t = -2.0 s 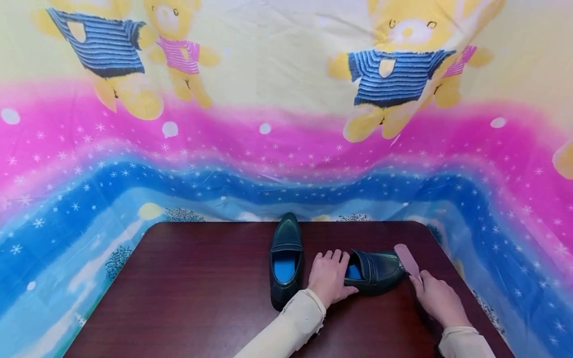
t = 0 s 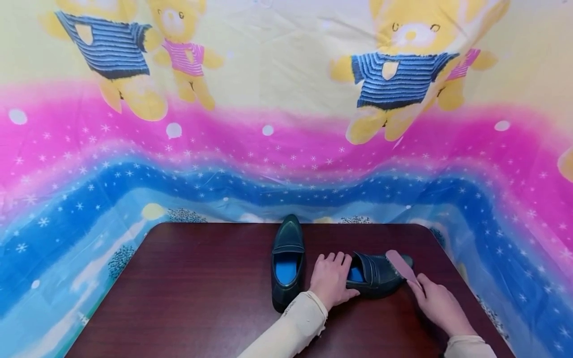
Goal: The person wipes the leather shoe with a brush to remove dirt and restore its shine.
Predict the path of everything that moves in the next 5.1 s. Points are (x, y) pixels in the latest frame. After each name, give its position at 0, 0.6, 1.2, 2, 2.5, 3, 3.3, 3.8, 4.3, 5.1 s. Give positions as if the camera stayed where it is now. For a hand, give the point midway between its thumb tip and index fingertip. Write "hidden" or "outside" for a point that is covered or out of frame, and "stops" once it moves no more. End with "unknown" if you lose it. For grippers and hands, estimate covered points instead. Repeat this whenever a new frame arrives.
pink shoe brush: (405, 271) (397, 272) (412, 267) (382, 259) (407, 259) (388, 257) (383, 256) (411, 258) (379, 255) (401, 257)
right hand: (418, 289) (411, 289) (422, 284) (394, 269) (416, 274) (398, 271) (394, 265) (421, 272) (390, 264) (412, 272)

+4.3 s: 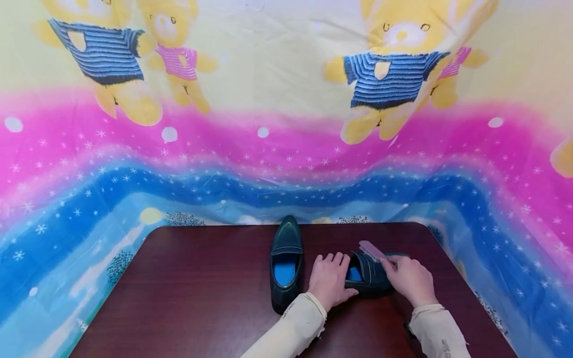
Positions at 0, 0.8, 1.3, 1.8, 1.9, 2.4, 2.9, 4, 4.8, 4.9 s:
dark green leather loafer: (362, 275) (362, 276) (362, 274) (362, 275) (362, 274) (360, 274) (366, 260) (366, 285) (369, 289) (369, 288)
pink shoe brush: (377, 255) (399, 256) (383, 256) (407, 257) (407, 256) (405, 256) (399, 245) (378, 254) (384, 251) (384, 252)
left hand: (356, 275) (356, 275) (356, 275) (356, 275) (356, 276) (348, 276) (347, 265) (344, 291) (336, 298) (336, 293)
right hand: (388, 263) (410, 270) (393, 269) (419, 274) (419, 274) (418, 273) (410, 264) (393, 270) (399, 271) (400, 271)

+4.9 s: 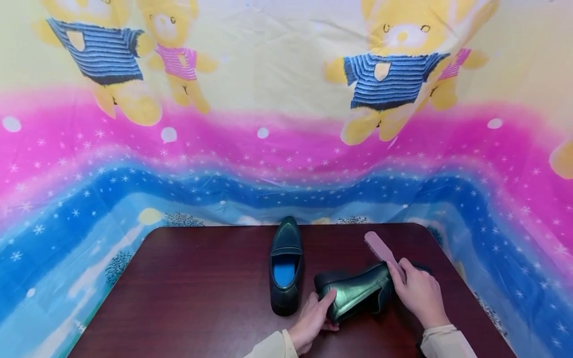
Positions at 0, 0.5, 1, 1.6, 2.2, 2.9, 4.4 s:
dark green leather loafer: (369, 289) (364, 280) (363, 269) stops
pink shoe brush: (384, 253) (382, 250) (343, 272) (336, 277) (366, 269) (342, 272) (365, 269)
left hand: (336, 294) (334, 271) (326, 264) (322, 263) (325, 265) stops
right hand: (400, 272) (395, 268) (357, 291) (350, 297) (377, 290) (357, 294) (377, 289)

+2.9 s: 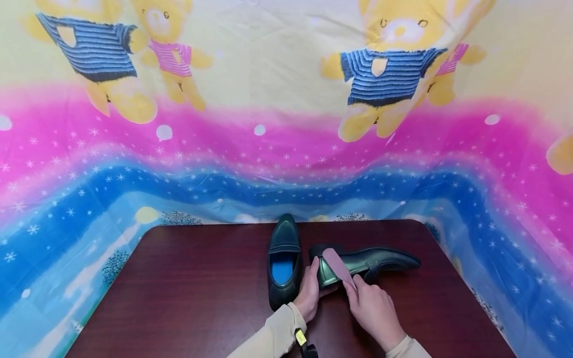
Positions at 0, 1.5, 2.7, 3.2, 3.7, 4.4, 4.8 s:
pink shoe brush: (340, 270) (363, 266) (368, 269) (363, 269) (388, 264) (367, 268) (382, 263)
right hand: (355, 290) (374, 286) (380, 290) (375, 287) (401, 285) (379, 283) (393, 279)

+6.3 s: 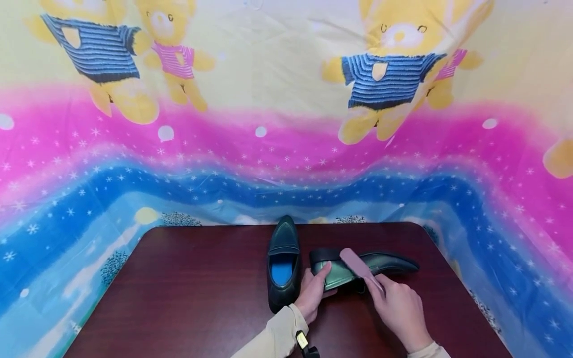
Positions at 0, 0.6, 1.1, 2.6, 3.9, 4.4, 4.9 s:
pink shoe brush: (361, 268) (382, 264) (381, 262) (381, 259) (382, 257) (387, 255) (380, 258)
right hand: (374, 284) (391, 278) (393, 279) (393, 279) (393, 275) (397, 276) (390, 274)

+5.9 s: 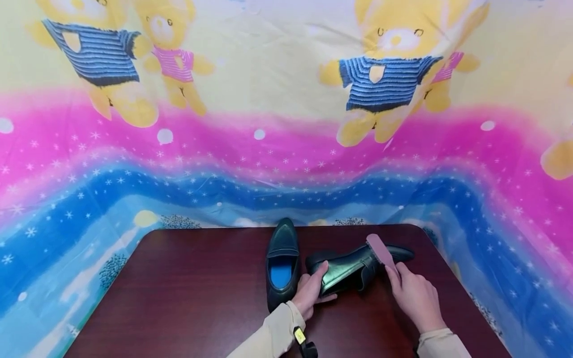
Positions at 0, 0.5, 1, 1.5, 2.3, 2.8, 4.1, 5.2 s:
pink shoe brush: (384, 256) (405, 255) (395, 251) (399, 253) (383, 251) (405, 253) (413, 258) (422, 257)
right hand: (396, 275) (415, 272) (405, 270) (411, 272) (396, 269) (414, 270) (421, 278) (432, 277)

